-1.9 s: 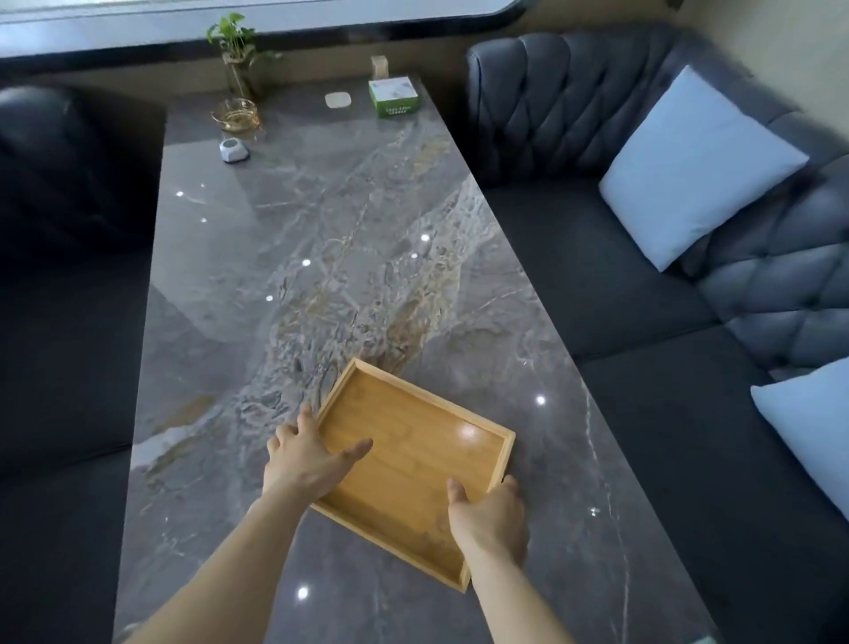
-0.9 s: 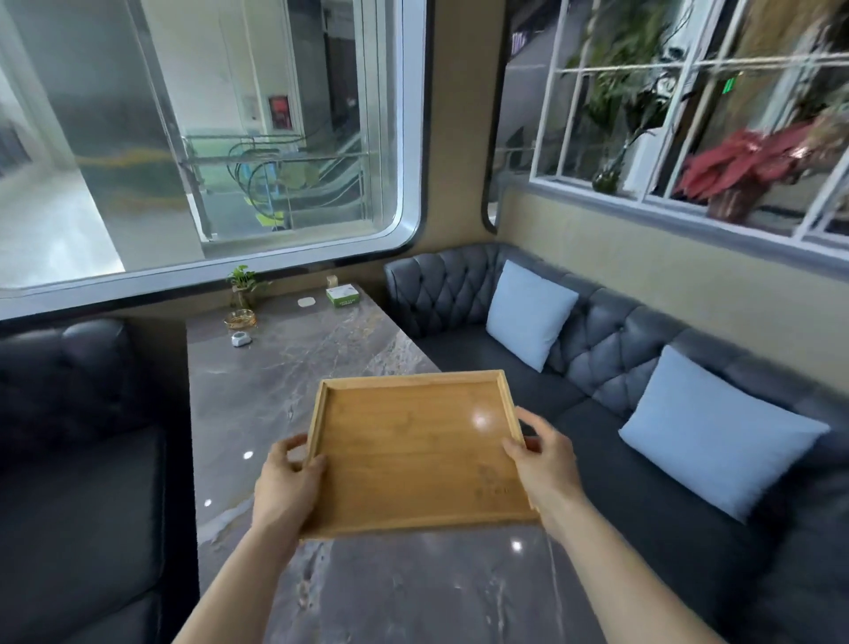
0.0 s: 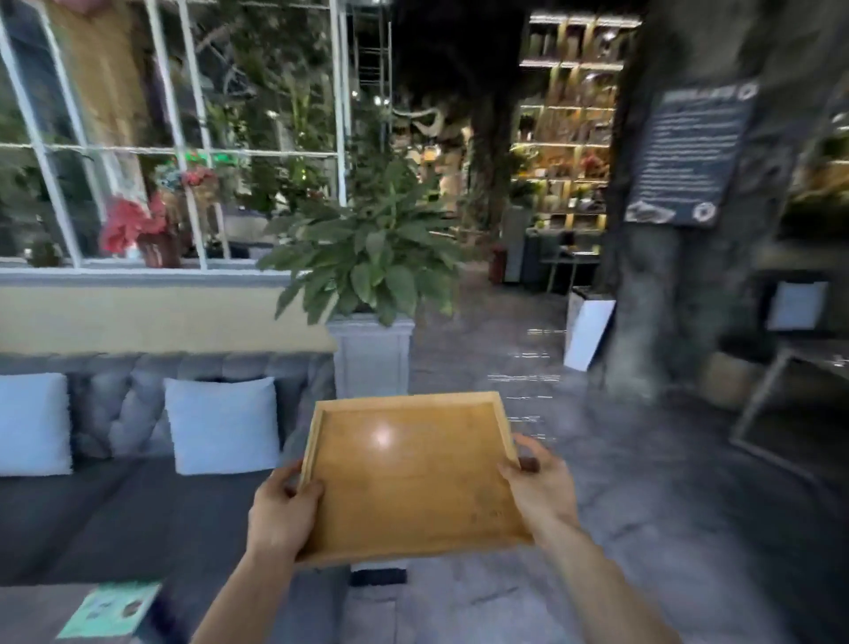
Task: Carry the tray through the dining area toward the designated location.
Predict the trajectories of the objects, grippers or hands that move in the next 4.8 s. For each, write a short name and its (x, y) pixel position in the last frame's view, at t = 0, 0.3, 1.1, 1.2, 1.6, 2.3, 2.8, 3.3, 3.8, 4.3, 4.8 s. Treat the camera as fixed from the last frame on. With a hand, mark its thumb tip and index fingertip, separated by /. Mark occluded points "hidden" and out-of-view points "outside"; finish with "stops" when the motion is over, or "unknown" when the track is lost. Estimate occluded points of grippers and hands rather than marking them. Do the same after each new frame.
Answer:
wooden tray: (411, 475) (652, 465) (813, 380) (817, 373) outside outside outside outside outside outside outside
left hand: (319, 483)/(309, 466) (558, 448)/(545, 434) (737, 362)/(728, 358) (746, 354)/(736, 352) (796, 328)/(784, 325) outside outside outside outside outside outside
right hand: (498, 467)/(500, 438) (766, 484)/(762, 457) outside outside outside outside outside outside outside outside outside

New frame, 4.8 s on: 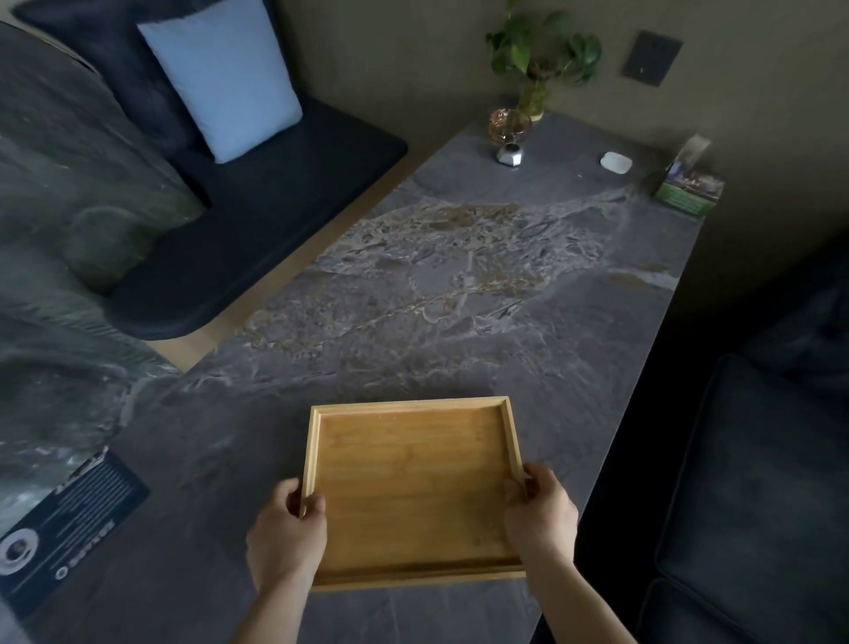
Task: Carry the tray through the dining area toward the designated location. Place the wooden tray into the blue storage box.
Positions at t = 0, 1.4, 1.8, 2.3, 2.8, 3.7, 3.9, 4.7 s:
wooden tray: (413, 490) (306, 630) outside hidden hidden hidden hidden hidden
left hand: (316, 491)/(304, 482) (118, 605)/(138, 566) outside unknown
right hand: (515, 480)/(520, 463) outside/(496, 617) unknown

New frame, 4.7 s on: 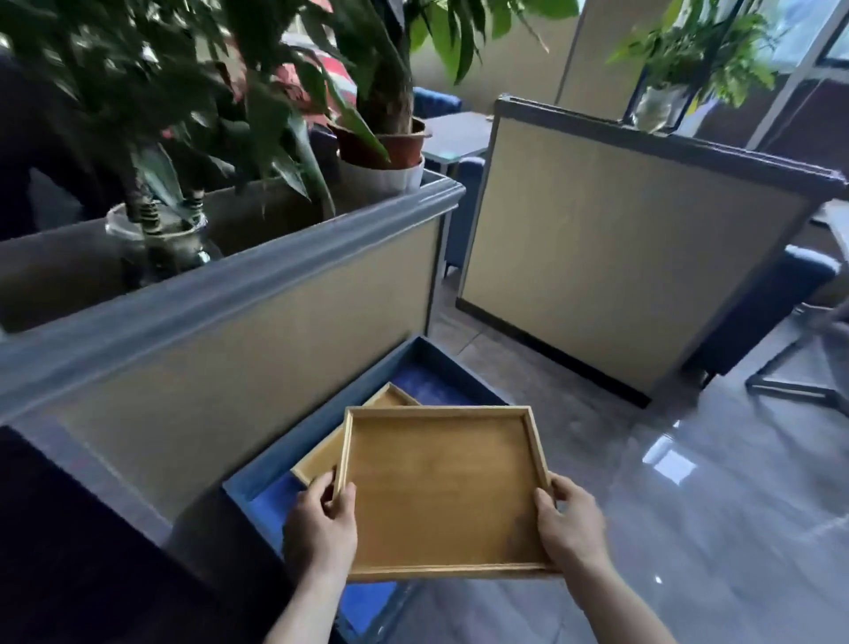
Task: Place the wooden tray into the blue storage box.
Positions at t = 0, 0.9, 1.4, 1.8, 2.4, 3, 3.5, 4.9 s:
wooden tray: (444, 489) (410, 440) (413, 439) (408, 438) (384, 435) (386, 442) stops
wooden tray: hidden (431, 492) (433, 491) (425, 492) (423, 472) (425, 474) hidden hidden
wooden tray: (338, 445) (338, 445) (338, 445) (338, 445) (338, 445) (436, 436) (436, 436) hidden
left hand: (347, 484)/(335, 475) (349, 452)/(325, 450) (357, 438)/(320, 454) (345, 448)/(332, 455) (336, 471)/(330, 487) (339, 478)/(318, 494) (335, 487)/(331, 504) (343, 486)/(322, 502)
right hand: (542, 495)/(527, 489) (468, 430)/(465, 424) (460, 416)/(473, 416) (459, 420)/(457, 420) (422, 391)/(421, 386) (429, 402)/(424, 396) stops

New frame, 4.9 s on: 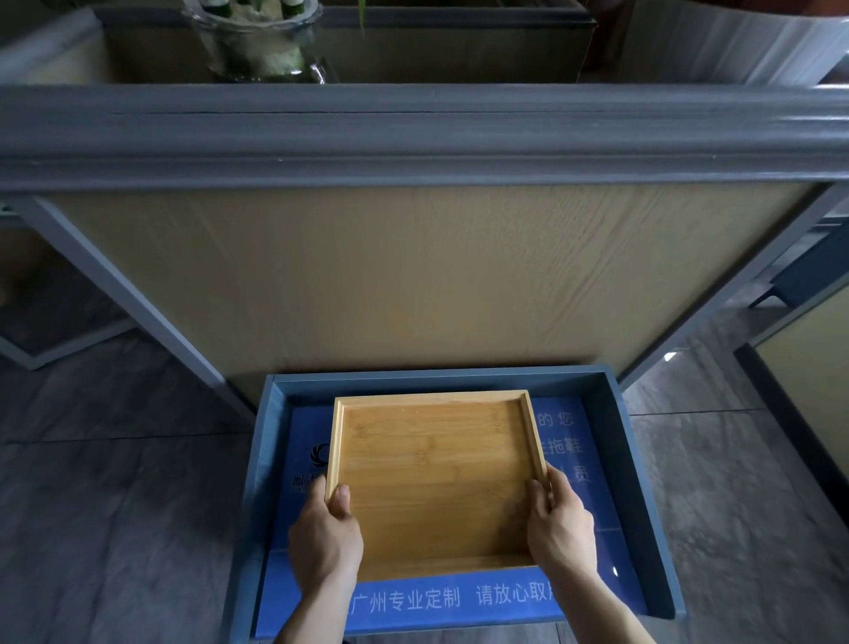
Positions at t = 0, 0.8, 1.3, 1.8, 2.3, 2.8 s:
left hand: (342, 482)/(322, 474) (334, 489)/(308, 481) (337, 495)/(310, 485) (338, 502)/(315, 500) stops
right hand: (534, 480)/(533, 465) (533, 491)/(517, 486) (537, 491)/(520, 491) (535, 495)/(528, 505) stops

